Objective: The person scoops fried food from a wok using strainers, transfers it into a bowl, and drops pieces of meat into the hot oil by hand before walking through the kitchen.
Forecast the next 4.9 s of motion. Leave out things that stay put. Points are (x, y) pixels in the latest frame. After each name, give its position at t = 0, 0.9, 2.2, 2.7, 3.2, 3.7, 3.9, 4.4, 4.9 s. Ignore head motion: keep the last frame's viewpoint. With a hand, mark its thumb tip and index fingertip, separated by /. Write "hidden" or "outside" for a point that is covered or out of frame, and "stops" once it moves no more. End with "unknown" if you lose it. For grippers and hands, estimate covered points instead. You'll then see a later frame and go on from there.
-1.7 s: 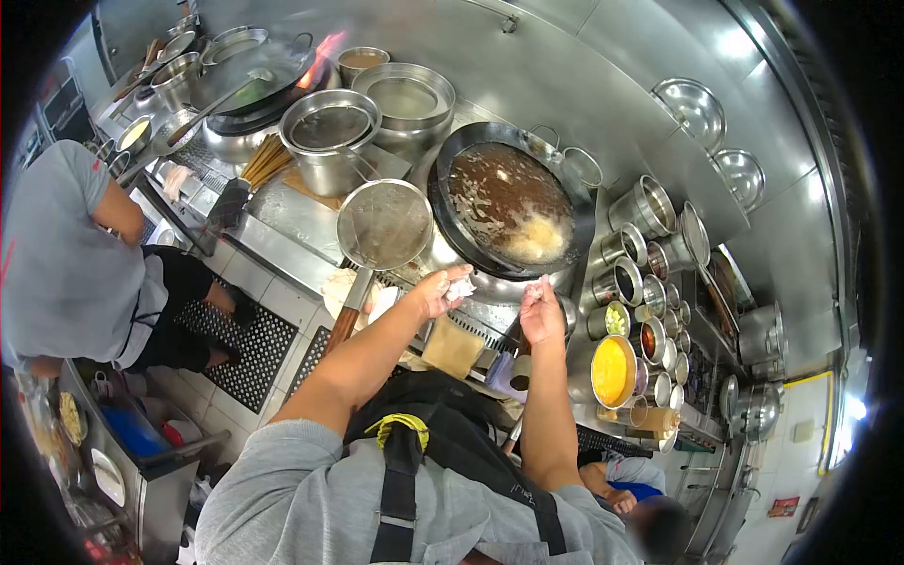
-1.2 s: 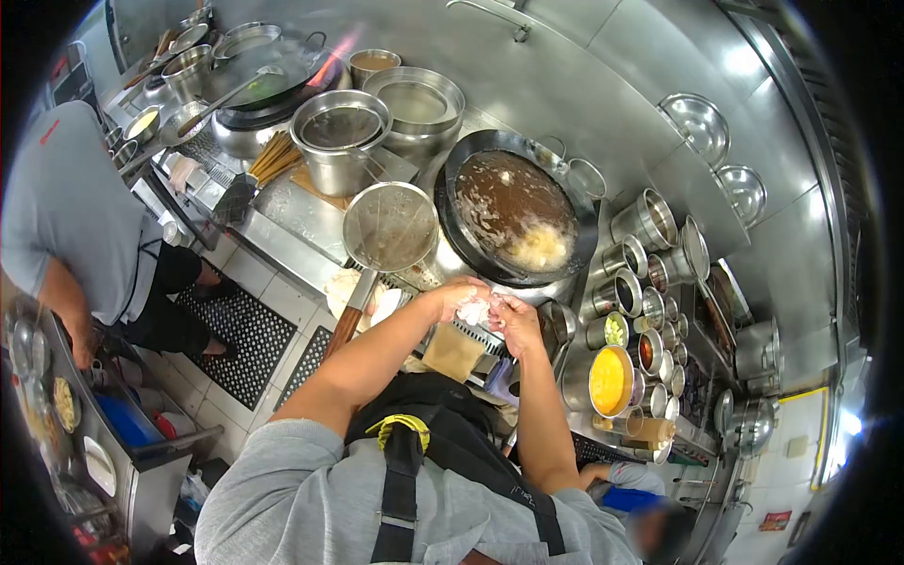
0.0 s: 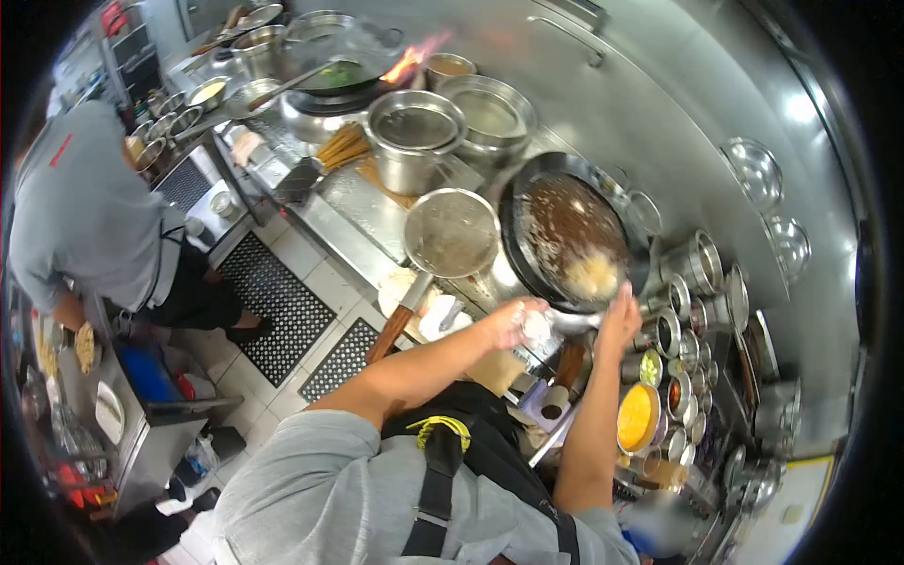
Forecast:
bunch of flour-coated raw meat pieces: (535, 326) (542, 317) (540, 322) (540, 319) (539, 317) (528, 307) (538, 330) (551, 328) (534, 311)
left hand: (545, 310)/(548, 307) (557, 316)/(551, 316) (543, 329)/(539, 327) (547, 319)/(540, 317) (537, 318)/(533, 311) (537, 306)/(535, 307) (546, 330)/(548, 328) (551, 338)/(554, 331) (547, 312)/(549, 306)
right hand: (620, 289)/(611, 302) (551, 330)/(557, 304) (550, 326)/(551, 319) (549, 321)/(549, 319) (544, 320)/(544, 315) (576, 331)/(578, 324) (570, 330)/(574, 321) (567, 322)/(561, 328) (594, 282)/(600, 282)

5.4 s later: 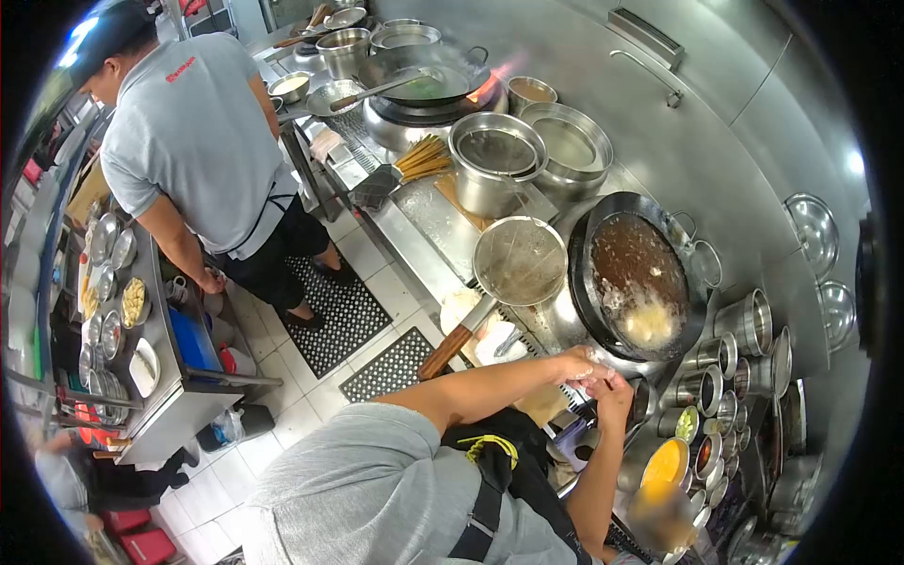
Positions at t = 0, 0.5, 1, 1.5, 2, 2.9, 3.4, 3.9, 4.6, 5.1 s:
bunch of flour-coated raw meat pieces: (595, 369) (588, 356) (587, 356) (592, 362) (589, 360) (582, 354) (589, 354) (599, 368) (599, 361) (597, 368)
left hand: (610, 373)/(598, 374) (591, 367)/(589, 359) (598, 354)/(593, 353) (599, 361)/(594, 361) (603, 356)/(597, 360) (600, 352)/(595, 351) (595, 357)/(593, 358) (608, 364)/(604, 359) (604, 358)/(598, 350) (608, 363)/(591, 342)
right hand: (594, 379)/(599, 365) (596, 366)/(596, 360) (600, 368)/(598, 357) (605, 366)/(605, 360) (600, 371)/(601, 365) (655, 328)/(654, 333) (600, 372)/(611, 352) (608, 380)/(609, 371) stops

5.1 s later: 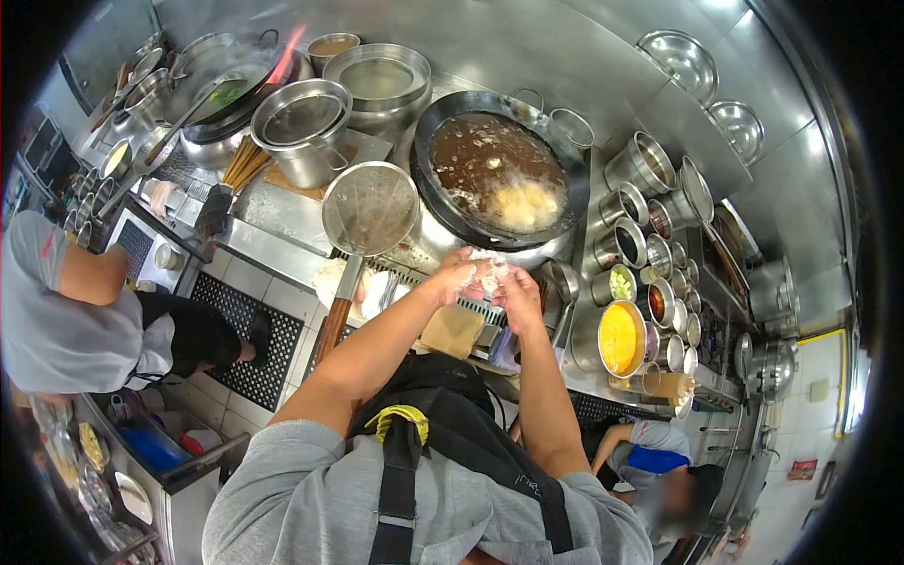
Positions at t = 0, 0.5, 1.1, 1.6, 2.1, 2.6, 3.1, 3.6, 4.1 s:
bunch of flour-coated raw meat pieces: (486, 274) (459, 250) (458, 265) (442, 263) (476, 274) (481, 268) (484, 268) (486, 264) (468, 253)
left hand: (492, 264)/(470, 252) (473, 249)/(451, 237) (468, 262)/(451, 249) (446, 254)/(445, 249) (487, 264)/(482, 265) (489, 261)/(482, 258) (491, 264)/(482, 257) (490, 264)/(486, 264) (483, 261)/(483, 257)
right hand: (501, 274)/(499, 271) (517, 271)/(517, 266) (577, 205)/(575, 208) (514, 219)/(519, 221) (498, 277)/(498, 269) (490, 267)/(489, 263) (509, 264)/(506, 260) (504, 270)/(505, 263) (554, 231)/(561, 238)

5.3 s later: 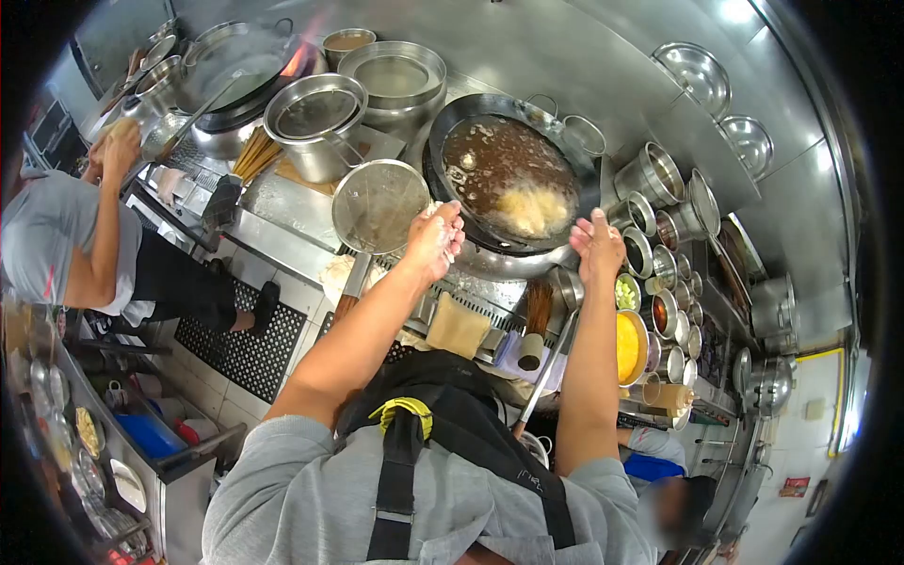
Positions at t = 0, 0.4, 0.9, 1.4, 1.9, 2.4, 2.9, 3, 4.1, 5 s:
bunch of flour-coated raw meat pieces: (445, 230) (465, 237) (471, 224) (501, 234) (505, 228) (509, 229) (494, 220) (491, 217) (476, 198) (502, 218)
left hand: (460, 207)/(455, 215) (470, 238)/(471, 230) (482, 221)/(479, 220) (503, 243)/(503, 239) (509, 230)/(510, 232) (508, 226)/(511, 230) (502, 214)/(498, 220) (504, 213)/(498, 219) (487, 189)/(488, 199) (494, 220)/(501, 219)
right hand: (597, 212)/(593, 222) (524, 202)/(536, 214) (486, 242)/(484, 218) (514, 233)/(512, 224) (511, 240)/(511, 235) (518, 235)/(519, 233) (504, 230)/(504, 232) (501, 228)/(501, 231) (526, 197)/(522, 191) (514, 218)/(511, 209)

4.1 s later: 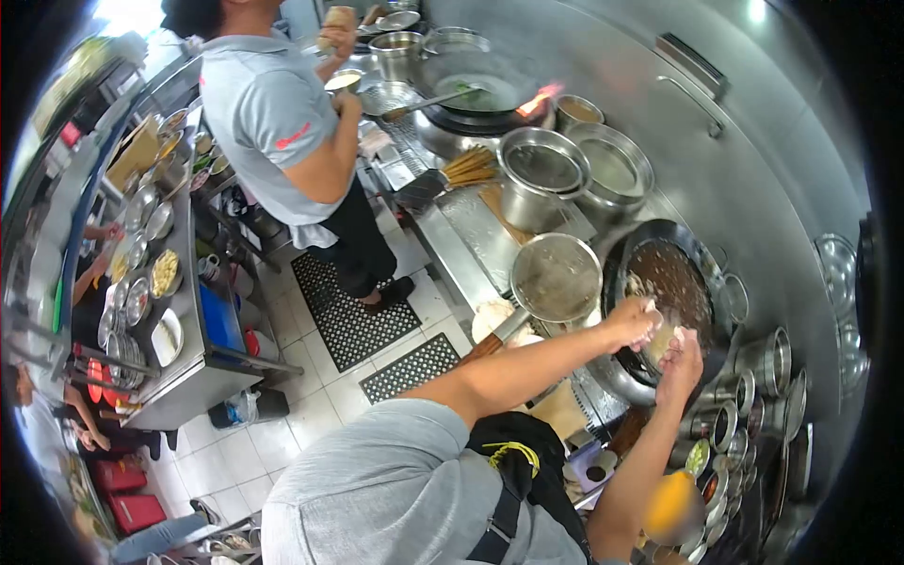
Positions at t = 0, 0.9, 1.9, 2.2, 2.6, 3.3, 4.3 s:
bunch of flour-coated raw meat pieces: (650, 319) (658, 346) (648, 335) (635, 323) (605, 322) (619, 336) (682, 303)
left hand: (662, 316)/(657, 325) (653, 344)/(657, 346) (656, 345)/(654, 338) (650, 327)/(647, 326) (628, 313)/(623, 317) (615, 340)/(625, 333) (491, 337)/(509, 331)
right hand: (683, 337)/(682, 330) (666, 350)/(667, 341) (663, 336)/(659, 334) (689, 347)/(684, 348) (762, 332)/(756, 330) (668, 372)/(677, 350) (695, 271)/(671, 295)

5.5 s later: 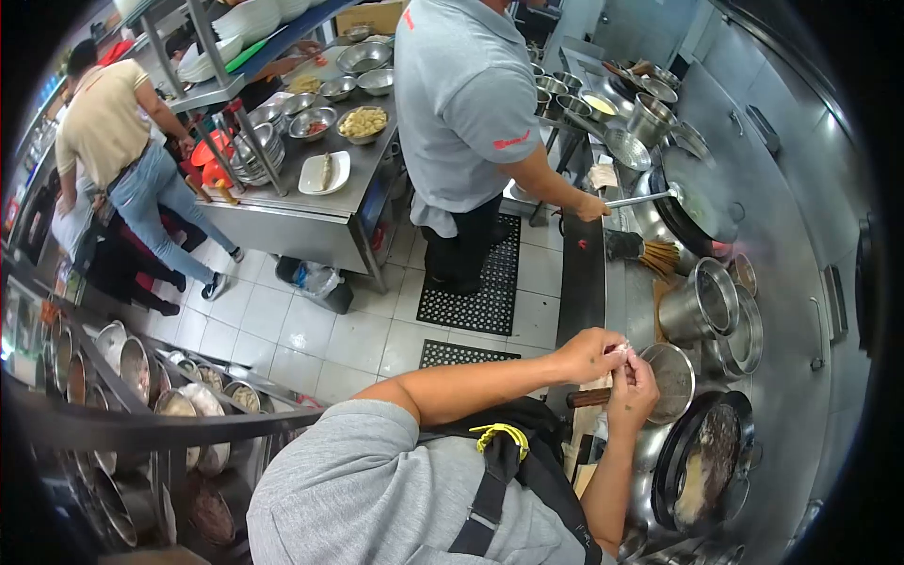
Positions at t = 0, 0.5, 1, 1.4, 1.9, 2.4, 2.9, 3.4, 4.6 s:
bunch of flour-coated raw meat pieces: (623, 353) (728, 423) hidden hidden hidden hidden hidden hidden hidden
left hand: (620, 356)/(622, 353) (611, 380)/(618, 363) (528, 338)/(531, 326) (463, 294)/(466, 284) (415, 252)/(421, 247) (558, 310)/(563, 305) (592, 366)/(596, 359) (489, 276)/(498, 272) (631, 375)/(632, 372)
right hand: (622, 364)/(631, 349) (727, 424)/(734, 413) (728, 433)/(729, 428) (687, 354)/(688, 345) (597, 284)/(597, 275) (657, 443)/(657, 436) (656, 501)/(658, 494) (636, 386)/(633, 381) (657, 479)/(654, 474)

